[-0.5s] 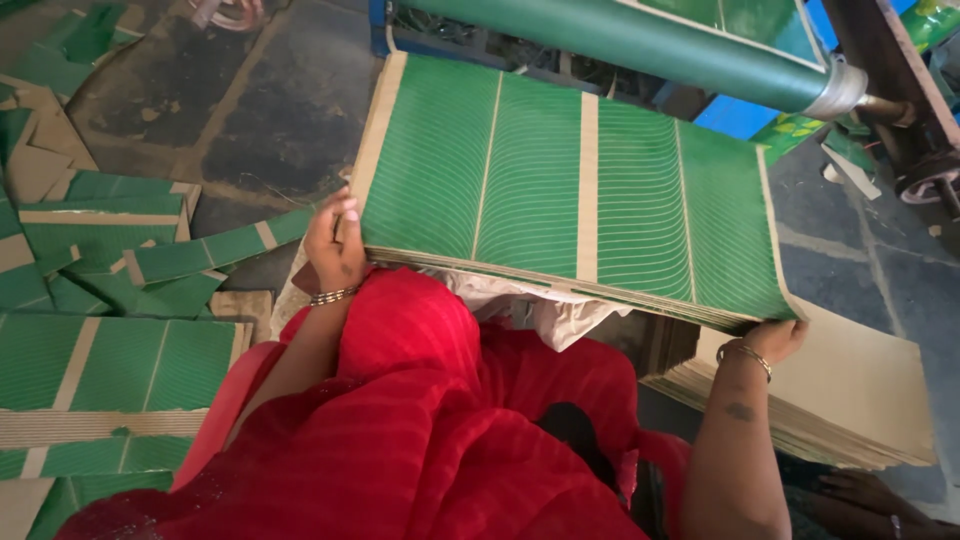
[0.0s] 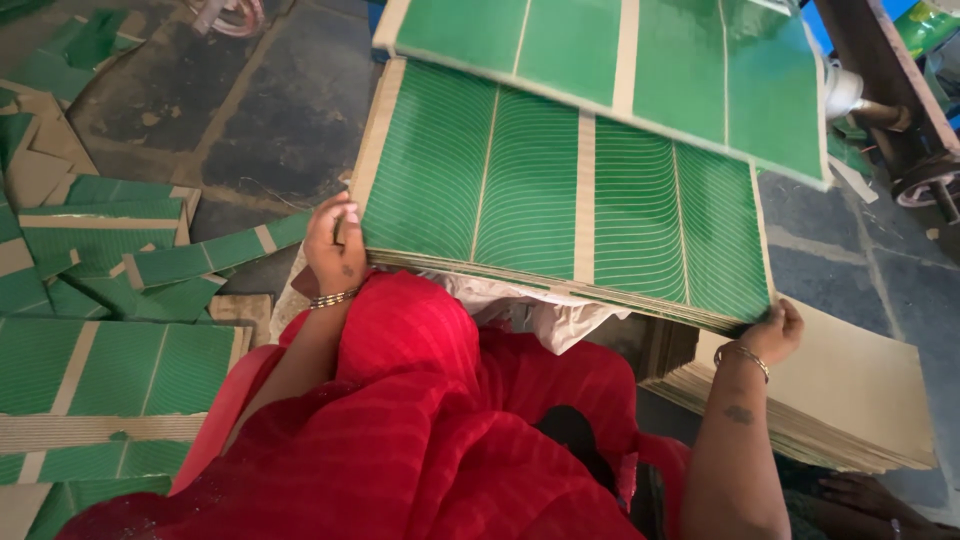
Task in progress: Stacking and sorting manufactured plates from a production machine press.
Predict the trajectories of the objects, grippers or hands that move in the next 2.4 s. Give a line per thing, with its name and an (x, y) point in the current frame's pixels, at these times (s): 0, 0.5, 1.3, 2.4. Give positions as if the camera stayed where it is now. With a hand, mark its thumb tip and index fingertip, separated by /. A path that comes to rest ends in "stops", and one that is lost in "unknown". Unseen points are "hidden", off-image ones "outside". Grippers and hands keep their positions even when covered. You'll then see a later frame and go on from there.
stack of green laminated paper sheets: (567, 198) (565, 196) (562, 198) (561, 220)
left hand: (350, 214)/(350, 205) (358, 227)/(333, 184) (339, 222)/(311, 183) (346, 223)/(322, 184)
right hand: (779, 306)/(783, 298) (812, 315)/(803, 304) (799, 309)/(786, 299) (791, 316)/(786, 300)

